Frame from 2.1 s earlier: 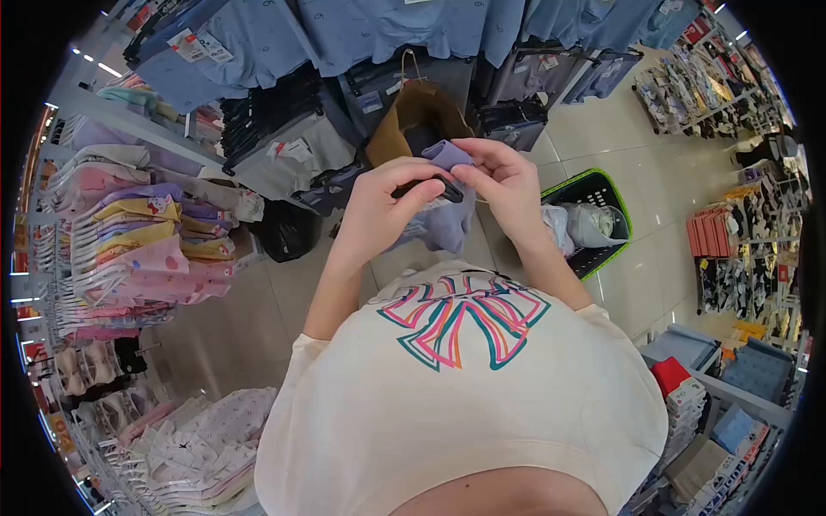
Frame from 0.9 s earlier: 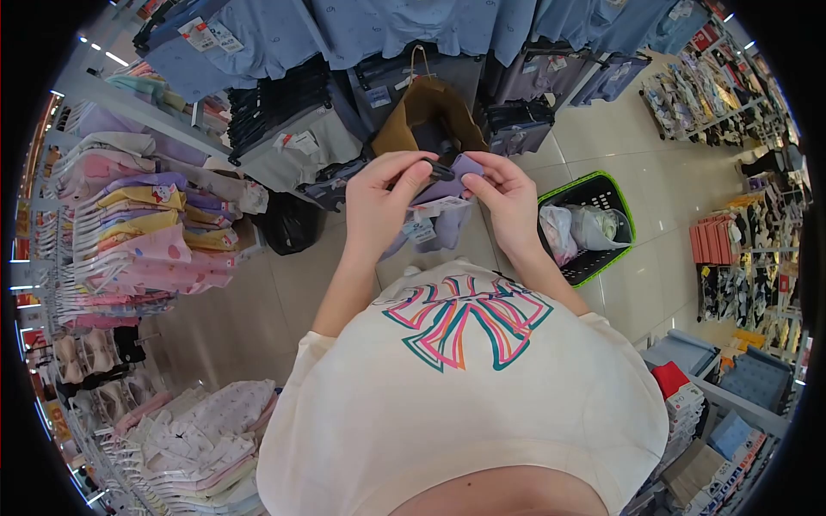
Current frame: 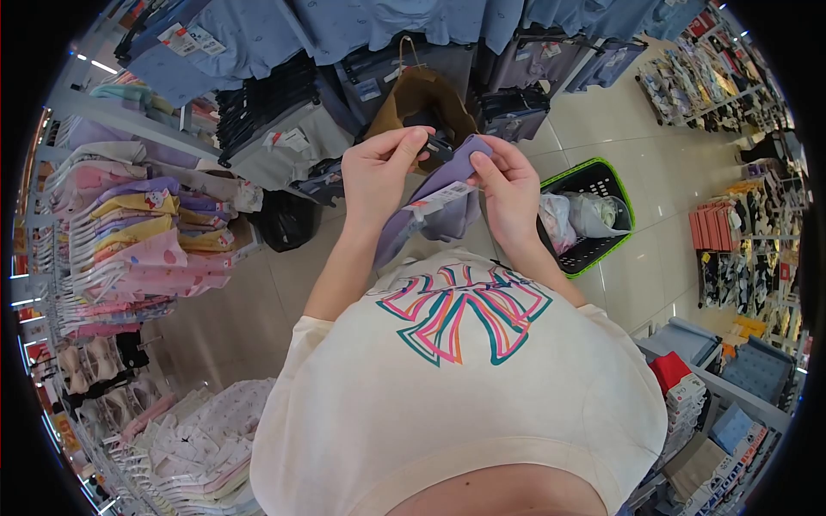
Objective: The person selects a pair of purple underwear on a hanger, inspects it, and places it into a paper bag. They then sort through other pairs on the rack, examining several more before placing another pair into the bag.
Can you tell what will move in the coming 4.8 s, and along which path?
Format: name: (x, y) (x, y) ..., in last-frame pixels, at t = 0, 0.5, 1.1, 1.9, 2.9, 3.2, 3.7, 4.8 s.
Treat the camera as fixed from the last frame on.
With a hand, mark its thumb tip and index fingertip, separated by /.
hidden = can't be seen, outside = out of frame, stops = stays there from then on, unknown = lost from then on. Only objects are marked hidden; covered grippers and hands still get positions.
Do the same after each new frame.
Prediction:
purple underwear on black hanger: (436, 200) (446, 195) (459, 196) (506, 157) (434, 186) (432, 194) (530, 184) (632, 149)
left hand: (423, 132)/(427, 130) (446, 136)/(451, 132) (474, 146)/(476, 140) (405, 140)/(414, 127) (342, 182)/(354, 178) (367, 210)/(374, 195) (464, 204)/(457, 203) (555, 50)/(550, 38)
right hand: (475, 158)/(475, 137) (481, 157)/(486, 138) (488, 164)/(488, 146) (617, 158)/(612, 150) (522, 167)/(527, 157) (529, 176)/(532, 173) (638, 183)/(634, 181) (672, 157)/(673, 157)

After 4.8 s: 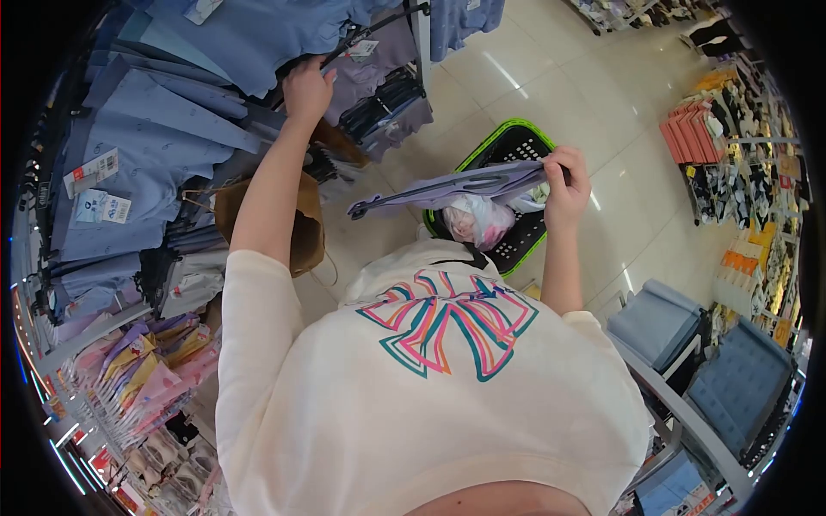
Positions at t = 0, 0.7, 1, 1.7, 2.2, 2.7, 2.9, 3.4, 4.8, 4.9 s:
purple underwear on black hanger: (458, 186) (430, 170) (424, 166) (419, 194) (350, 211) (280, 304) (283, 310) (269, 313) (261, 289) (263, 266)
left hand: (333, 71)/(321, 58) (335, 90)/(287, 85) (338, 100)/(304, 90) (349, 117)/(339, 115) (304, 236)/(317, 222) (208, 265)/(198, 250) (216, 282)/(212, 269) (210, 265)/(209, 258) (219, 291)/(216, 281) (219, 289)/(214, 274)
right hand: (543, 161)/(546, 160) (514, 136)/(518, 135) (509, 134)/(513, 133) (500, 149)/(500, 149) (424, 138)/(424, 140) (280, 250)/(290, 234) (285, 264)/(296, 247) (277, 267)/(284, 254) (291, 232)/(294, 229) (302, 218)/(306, 212)

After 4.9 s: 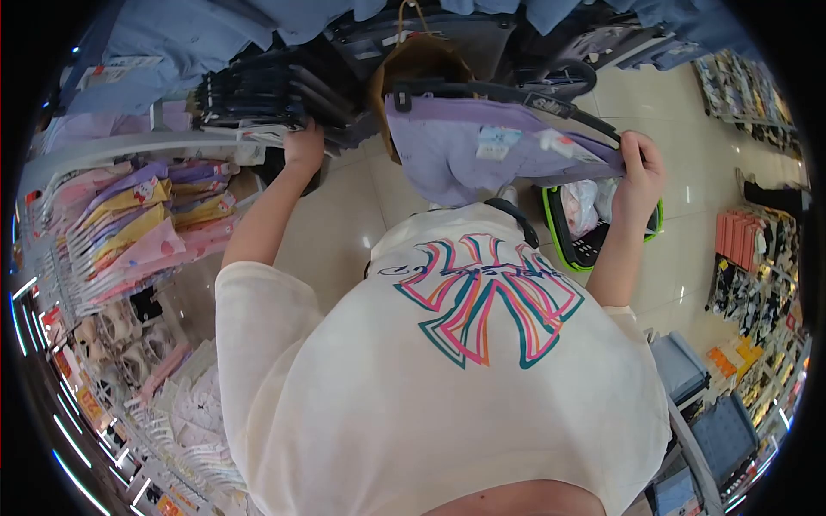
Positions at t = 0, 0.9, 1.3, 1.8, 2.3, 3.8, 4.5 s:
purple underwear on black hanger: (497, 142) (545, 213) (536, 198) (546, 207) (557, 223) (447, 202) (468, 163)
brown paper bag: (419, 71) (441, 111) (439, 110) (443, 108) (439, 179) (269, 187) (300, 166)
left hand: (313, 148)/(314, 128) (405, 63)/(407, 47) (406, 40)/(406, 33) (396, 9)/(403, 13) (351, 128)/(354, 144) (204, 117)/(208, 112) (204, 109)/(207, 109)
right hand: (625, 137)/(622, 134) (659, 209)/(661, 208) (648, 199)/(652, 196) (647, 217)/(652, 214) (648, 215)/(651, 213) (548, 170)/(555, 166) (580, 151)/(583, 152)

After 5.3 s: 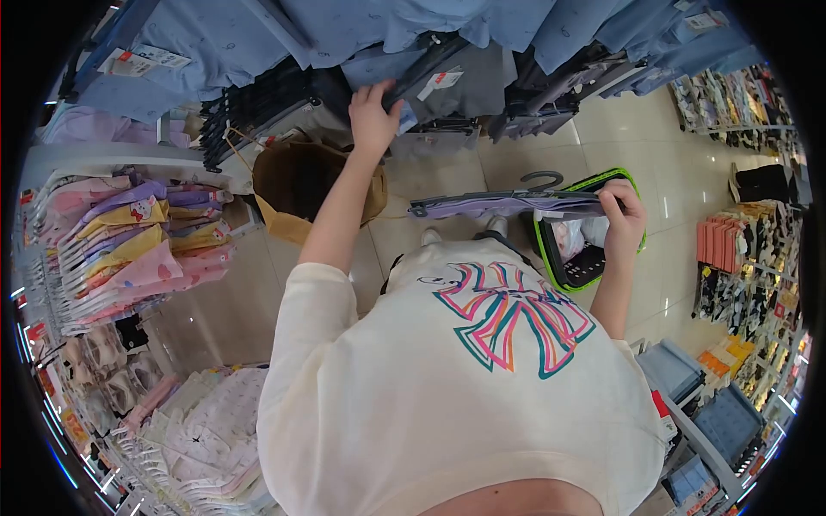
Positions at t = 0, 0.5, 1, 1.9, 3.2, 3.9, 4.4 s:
purple underwear on black hanger: (510, 205) (495, 202) (496, 207) (499, 217) (531, 229) (622, 185) (624, 183)
dark gray underwear on hangers: (449, 81) (438, 97) (443, 97) (421, 91) (438, 88) stops
left hand: (401, 104)/(390, 81) (418, 126)/(399, 108) (432, 143)/(416, 131) (392, 95)/(349, 76) (385, 85)/(365, 85) (569, 62)/(554, 42) (597, 100)/(585, 81)
right hand: (600, 194)/(602, 194) (590, 184)/(592, 185) (587, 193)/(591, 192) (588, 207)/(592, 205) (611, 224)/(614, 224) (670, 204)/(672, 204) (670, 189)/(673, 187)

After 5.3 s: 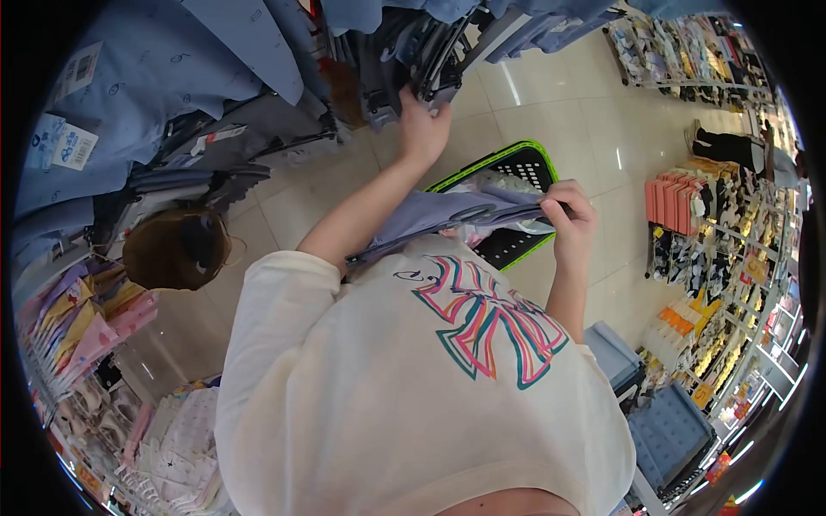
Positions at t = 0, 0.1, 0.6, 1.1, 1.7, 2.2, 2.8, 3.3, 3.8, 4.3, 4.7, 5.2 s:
purple underwear on black hanger: (449, 215) (448, 217) (450, 230) (446, 232) (446, 217) (447, 227) (428, 234) (407, 190) (394, 175) (356, 197) stops
dark gray underwear on hangers: (245, 133) (245, 133) (245, 133) (245, 133) (245, 133) (245, 133) (245, 133) (245, 133) (252, 124) (250, 139) (281, 192) (246, 132)
left hand: (445, 105)/(407, 78) (452, 106)/(417, 77) (473, 131)/(446, 91) (459, 116)/(413, 76) (434, 97)/(412, 67) (413, 75)/(392, 44) (414, 106)/(396, 71) (331, 154)/(342, 148) (191, 137)/(169, 131) (212, 166)/(213, 157) (222, 201)/(217, 194) (196, 141)/(189, 135)
right hand: (539, 204)/(545, 202) (539, 205)/(546, 202) (543, 214)/(550, 211) (541, 217)/(548, 214) (535, 216)/(544, 213) (538, 225)/(545, 222) (522, 218)/(528, 215) (512, 164)/(507, 164) (477, 159)/(483, 155) (427, 157)/(434, 154) (418, 161)/(429, 156) (408, 173)/(422, 168)

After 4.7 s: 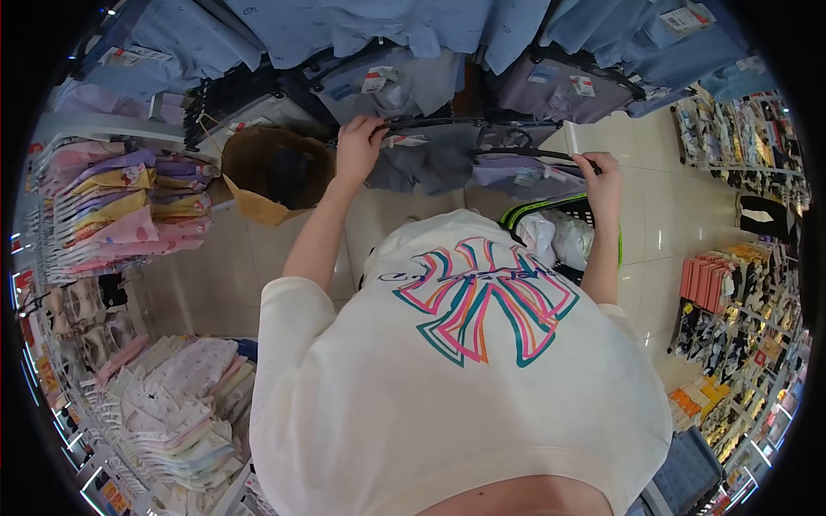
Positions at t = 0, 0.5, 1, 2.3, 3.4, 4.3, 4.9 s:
purple underwear on black hanger: (523, 173) (524, 174) (539, 194) (414, 79) (384, 88) hidden hidden
dark gray underwear on hangers: (423, 152) (409, 89) (441, 130) (441, 198) (441, 190) (408, 104) (395, 104)
left hand: (385, 129)/(382, 122) (380, 68)/(375, 60) (410, 132)/(410, 127) (412, 206)/(411, 198) (413, 195)/(410, 188) (382, 80)/(371, 69) (370, 71)/(358, 60)
right hand: (577, 158)/(583, 158) (572, 163)/(579, 164) (594, 176)/(599, 179) (457, 34)/(461, 31) (426, 45)/(434, 42) outside outside

